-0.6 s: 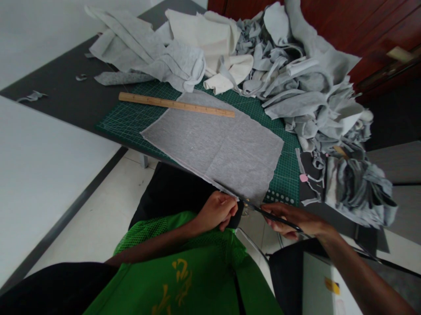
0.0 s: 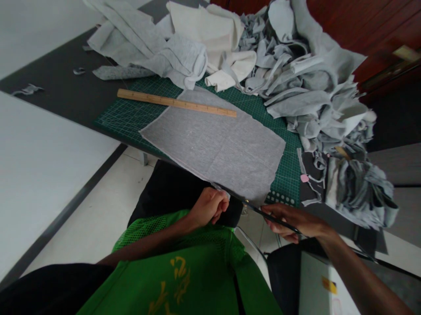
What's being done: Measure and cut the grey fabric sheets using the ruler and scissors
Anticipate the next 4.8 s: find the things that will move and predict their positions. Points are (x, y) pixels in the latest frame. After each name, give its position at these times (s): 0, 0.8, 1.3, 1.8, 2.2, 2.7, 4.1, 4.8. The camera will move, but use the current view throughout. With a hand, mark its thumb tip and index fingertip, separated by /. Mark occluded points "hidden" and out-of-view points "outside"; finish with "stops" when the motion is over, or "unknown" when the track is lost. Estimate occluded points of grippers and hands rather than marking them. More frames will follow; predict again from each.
black tailor's scissors: (250, 205) (252, 208) (244, 204) (240, 203) (239, 202) stops
left hand: (230, 193)/(223, 211) (222, 191)/(215, 207) (223, 200)/(218, 211) (222, 202)/(218, 212) (221, 201)/(217, 212) (222, 202)/(219, 213) stops
right hand: (268, 228)/(273, 227) (275, 233)/(271, 229) (267, 229)/(262, 225) (262, 227)/(256, 224) (261, 226)/(255, 224) (261, 227)/(257, 223) (254, 223)/(255, 222) (254, 222)/(256, 222)

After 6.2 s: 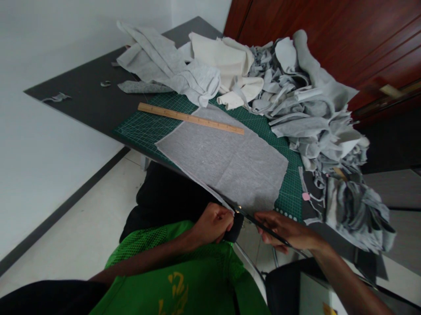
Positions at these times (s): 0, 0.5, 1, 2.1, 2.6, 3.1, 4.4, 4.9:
black tailor's scissors: (244, 214) (244, 213) (244, 213) (238, 211) (236, 209) stops
left hand: (232, 218)/(227, 231) (225, 201)/(219, 221) (217, 192)/(208, 214) (215, 194)/(208, 218) (218, 196)/(209, 220) stops
right hand: (258, 241)/(262, 237) (257, 239)/(263, 237) (260, 242)/(264, 236) (261, 234)/(256, 231) (259, 233)/(254, 230) (253, 236)/(251, 230) (249, 232)/(252, 229) (250, 234)/(254, 228)

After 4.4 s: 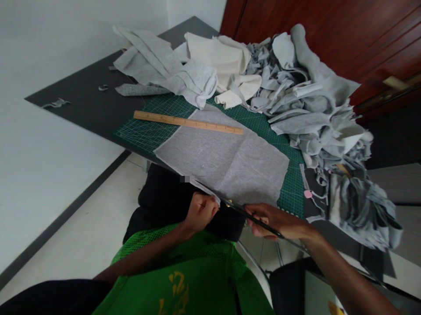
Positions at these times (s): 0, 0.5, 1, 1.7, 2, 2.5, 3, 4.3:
left hand: (218, 196)/(208, 221) (218, 196)/(208, 220) (218, 196)/(209, 220) (220, 195)/(209, 220) (220, 196)/(209, 220) (220, 197)/(209, 221) (220, 197)/(209, 220) (202, 184)/(198, 209)

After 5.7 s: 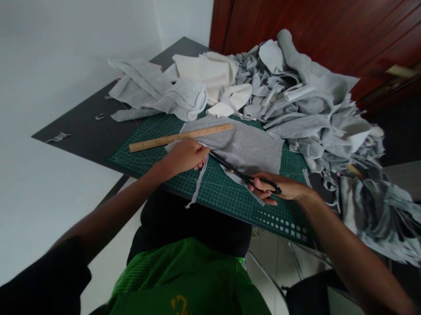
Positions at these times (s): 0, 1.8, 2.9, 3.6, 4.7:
black tailor's scissors: (238, 173) (256, 157) (247, 146) (239, 147) (238, 148)
grey fabric sheet: (234, 147) (235, 128) (246, 118) (241, 124) (242, 124)
wooden ruler: (182, 136) (194, 108) stops
left hand: (206, 151)/(201, 165) (227, 142)/(232, 156) (212, 112)/(220, 142) (209, 99)/(213, 126) (216, 112)/(213, 132)
right hand: (255, 182)/(254, 193) (282, 166)/(270, 173) (278, 154)/(254, 165) (265, 153)/(245, 167) (258, 159)/(242, 167)

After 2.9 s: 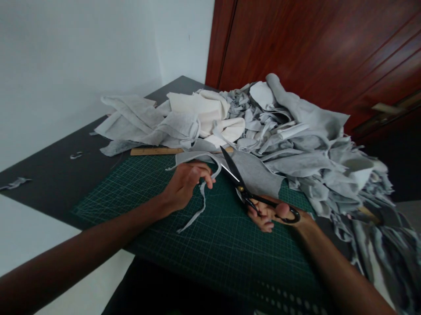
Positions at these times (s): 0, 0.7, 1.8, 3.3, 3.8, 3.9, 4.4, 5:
black tailor's scissors: (244, 192) (235, 196) (233, 195) (230, 193) (232, 194) (233, 194) stops
left hand: (198, 167)/(212, 191) (196, 148)/(205, 168) (206, 159)/(205, 175) (211, 165)/(202, 175) (217, 177)/(204, 184) (217, 179)/(204, 186) (216, 175)/(203, 184) (214, 177)/(207, 186)
right hand: (283, 211)/(254, 215) (266, 210)/(243, 219) (258, 216)/(239, 218) (267, 220)/(242, 220) (270, 224)/(244, 219) (273, 224)/(244, 219) unknown

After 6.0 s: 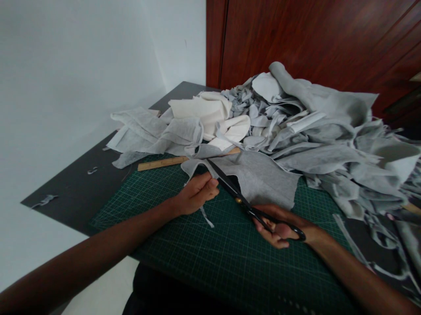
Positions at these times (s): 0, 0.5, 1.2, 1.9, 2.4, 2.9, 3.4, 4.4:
left hand: (217, 183)/(210, 192) (217, 184)/(209, 192) (196, 154)/(204, 182) (215, 171)/(205, 197) (206, 161)/(200, 190) (209, 168)/(198, 188) (210, 175)/(196, 186) (213, 178)/(202, 188)
right hand: (283, 236)/(261, 232) (281, 237)/(260, 231) (274, 232)/(258, 231) (270, 231)/(257, 229) (263, 230)/(256, 227) (264, 232)/(257, 228) (268, 234)/(259, 228) (272, 231)/(264, 223)

